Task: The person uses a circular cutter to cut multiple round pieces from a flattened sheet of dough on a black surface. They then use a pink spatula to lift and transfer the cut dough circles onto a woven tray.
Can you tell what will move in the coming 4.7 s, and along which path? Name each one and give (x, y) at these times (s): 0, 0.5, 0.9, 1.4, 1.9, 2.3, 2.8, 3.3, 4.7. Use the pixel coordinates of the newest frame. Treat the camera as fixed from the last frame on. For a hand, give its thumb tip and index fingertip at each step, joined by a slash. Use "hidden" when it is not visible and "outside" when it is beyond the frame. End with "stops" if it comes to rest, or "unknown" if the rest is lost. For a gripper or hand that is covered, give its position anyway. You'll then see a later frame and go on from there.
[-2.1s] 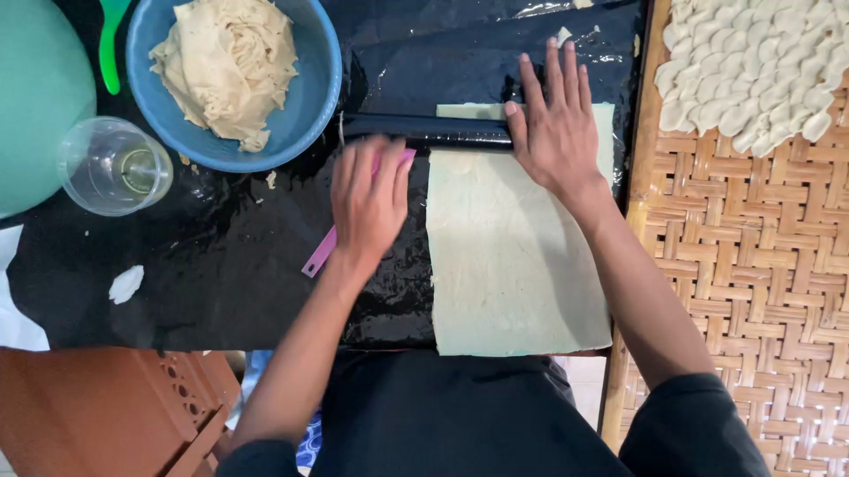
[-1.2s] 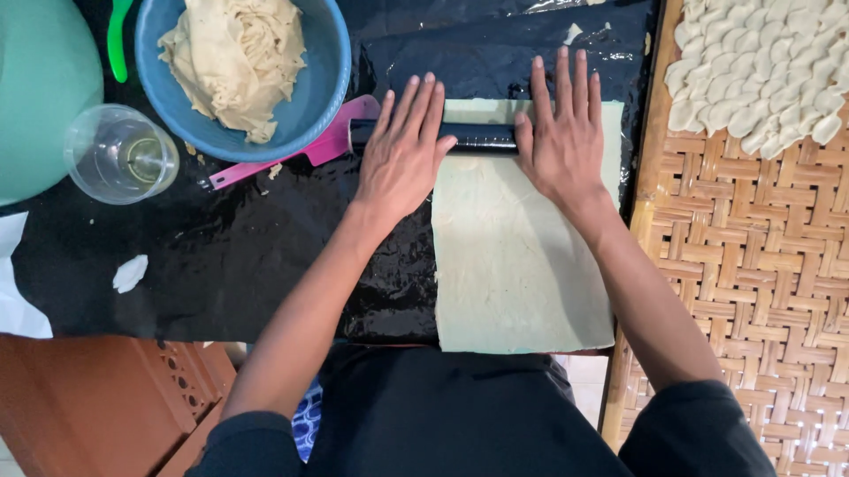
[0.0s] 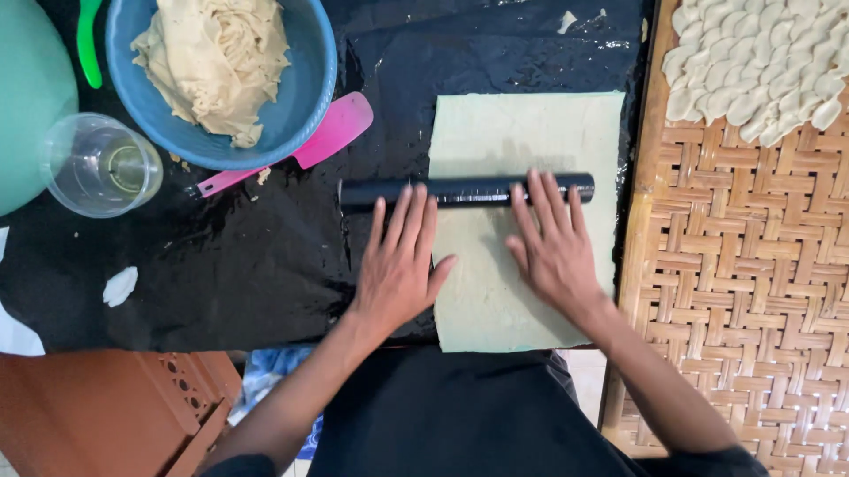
black rolling pin: (467, 192) (472, 196) (401, 121) (349, 107) stops
small black round cutter: hidden hidden hidden (610, 104) (620, 83) (467, 117) (441, 106) (439, 110) (480, 107)
left hand: (454, 260)/(426, 197) (443, 232)/(433, 194) (405, 163)/(375, 136) (429, 138)/(409, 101) (420, 125)/(428, 94) (407, 132)/(424, 83) (412, 124)/(419, 86) (412, 119)/(427, 81) (410, 118)/(431, 91)
right hand: (506, 238)/(522, 185) (620, 1)/outside outside (632, 80)/(623, 102) (646, 65)/(647, 71) (452, 129)/(480, 91) (425, 122)/(448, 87) (432, 119)/(457, 91) (456, 123)/(485, 104)

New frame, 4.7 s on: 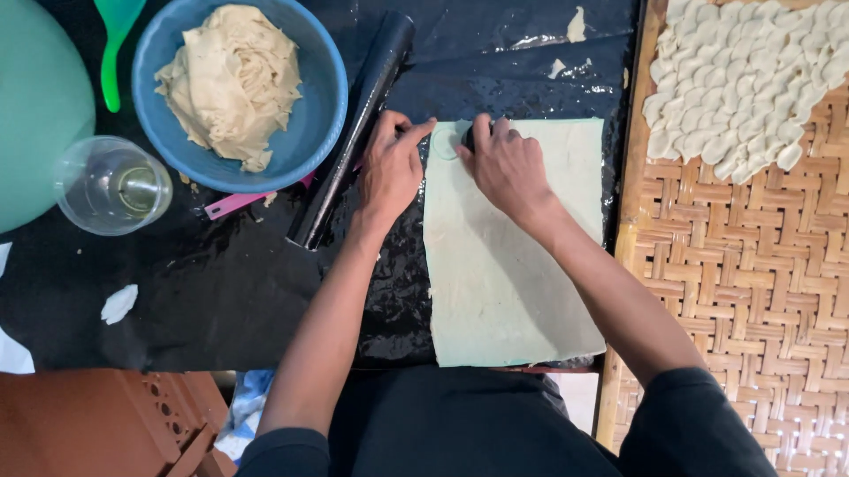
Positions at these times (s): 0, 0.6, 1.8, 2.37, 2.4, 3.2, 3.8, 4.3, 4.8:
small black round cutter: (478, 139) (520, 130) (545, 129) (540, 142) (540, 142) (581, 149) (573, 150) (622, 134) (450, 177)
right hand: (455, 153)/(483, 136) (502, 138)/(534, 114) (521, 137)/(553, 126) (517, 146)/(552, 140) (518, 142)/(552, 140) (564, 156)/(601, 133) (550, 153)/(585, 147) (592, 126)/(614, 124) (437, 195)/(459, 161)

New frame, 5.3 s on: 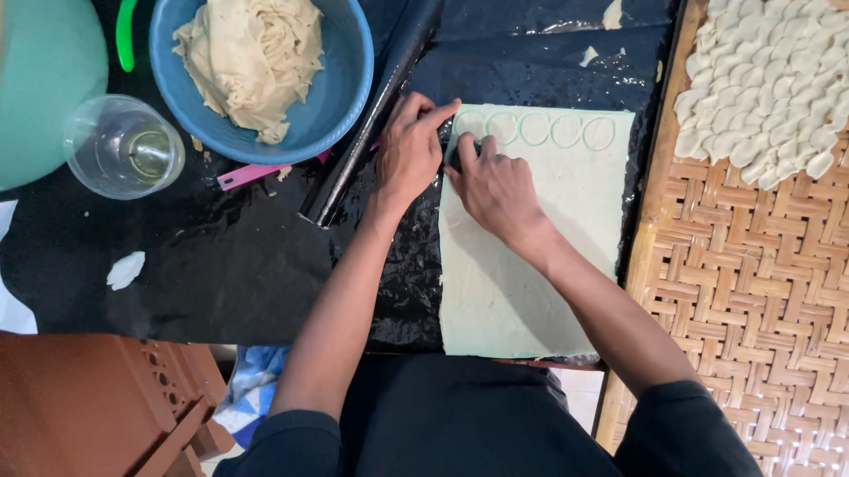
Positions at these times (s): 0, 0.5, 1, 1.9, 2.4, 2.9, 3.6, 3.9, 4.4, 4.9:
small black round cutter: (463, 158) (492, 152) (496, 158) (536, 165) (527, 165) (545, 158) (558, 164) (558, 166) (602, 167) (592, 167)
right hand: (447, 172)/(471, 147) (476, 161)/(506, 135) (476, 161)/(509, 152) (519, 177)/(545, 149) (506, 174)/(532, 160) (530, 163)/(557, 145) (536, 169)/(567, 152) (537, 171)/(570, 152) (583, 173)/(616, 151) (572, 172)/(605, 165)

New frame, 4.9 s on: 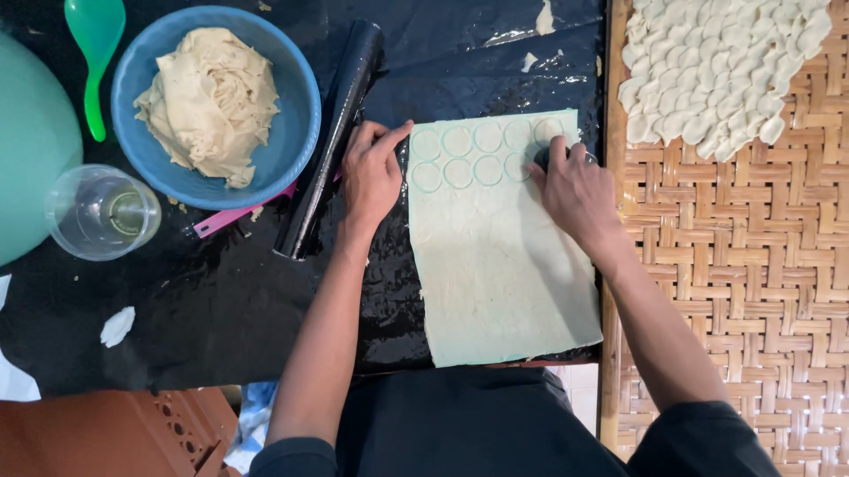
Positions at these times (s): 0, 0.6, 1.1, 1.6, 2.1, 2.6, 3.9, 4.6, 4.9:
small black round cutter: (548, 159) (533, 158) (425, 201) (429, 203) (458, 205) (457, 203) (485, 203) (520, 196) (516, 198)
right hand: (529, 167)/(560, 155) (512, 162)/(547, 143) (404, 215)/(429, 189) (408, 220)/(429, 189) (445, 221)/(463, 190) (439, 214)/(461, 195) (470, 209)/(498, 191) (499, 206)/(529, 182) (500, 209)/(527, 182)

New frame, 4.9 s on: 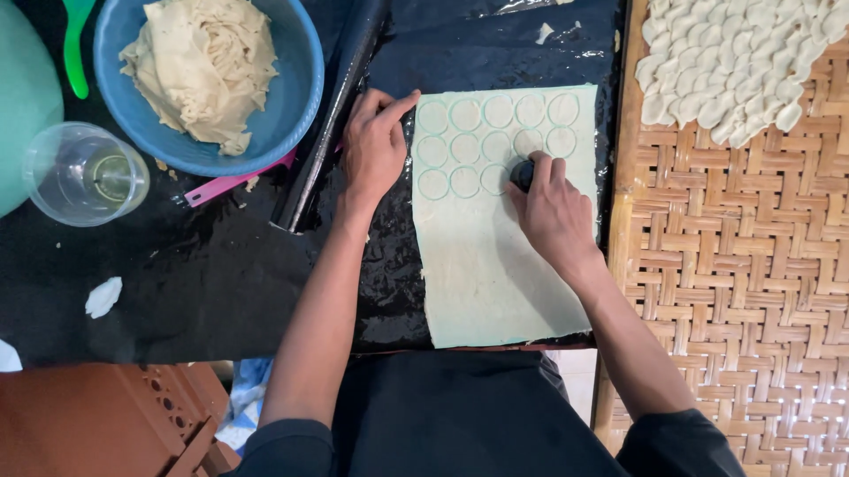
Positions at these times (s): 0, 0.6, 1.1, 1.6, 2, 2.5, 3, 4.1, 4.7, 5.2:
small black round cutter: (525, 175) (522, 173) (563, 176) (554, 176) (586, 169) (588, 168) (586, 167) (610, 59) (429, 167) (426, 167)
flattened dough sheet: (505, 216) (505, 216) (505, 216) (505, 216) (505, 216) (505, 216) (505, 216) (512, 172) (502, 172) (502, 172)
left hand: (394, 121)/(416, 92) (391, 121)/(415, 91) (396, 121)/(419, 94) (395, 122)/(419, 95) (393, 123)/(418, 95) (395, 124)/(420, 97) (395, 124)/(420, 96) (405, 86)/(416, 57) (394, 90)/(408, 64) (394, 90)/(408, 63)
right hand: (508, 186)/(537, 158) (504, 182)/(538, 160) (547, 186)/(578, 161) (536, 181)/(571, 165) (563, 178)/(594, 162) (564, 173)/(601, 166) (569, 166)/(606, 162) (626, 39)/(620, 59) (410, 189)/(435, 149) (404, 185)/(427, 150)

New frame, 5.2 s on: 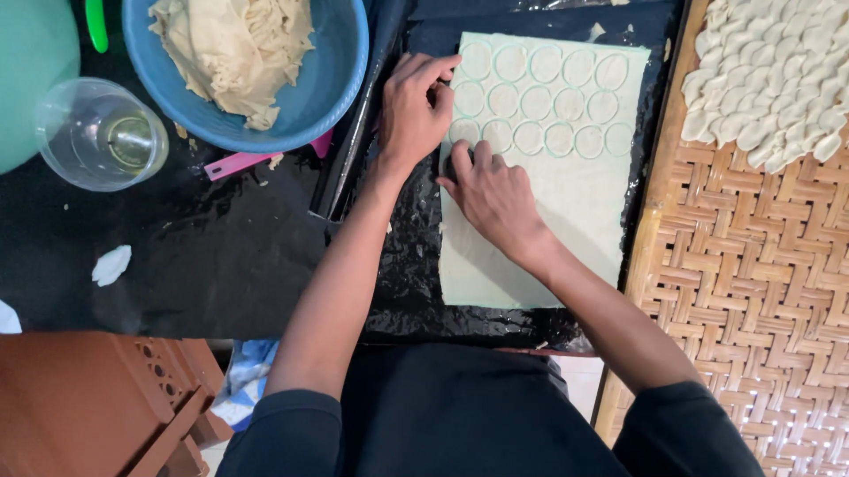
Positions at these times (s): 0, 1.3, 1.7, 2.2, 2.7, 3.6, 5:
small black round cutter: (459, 167) (490, 169) (492, 170) (534, 181) (522, 175) (563, 185) (605, 207)
left hand: (436, 85)/(455, 59) (437, 89)/(453, 61) (440, 92)/(456, 62) (438, 92)/(454, 63) (438, 92)/(454, 65) (440, 96)/(456, 67) (451, 70)/(449, 73)
right hand: (435, 183)/(462, 151) (473, 175)/(509, 153) (470, 183)/(501, 160) (517, 192)/(544, 162) (506, 178)/(536, 159) (546, 193)/(579, 169) (591, 207)/(620, 196)

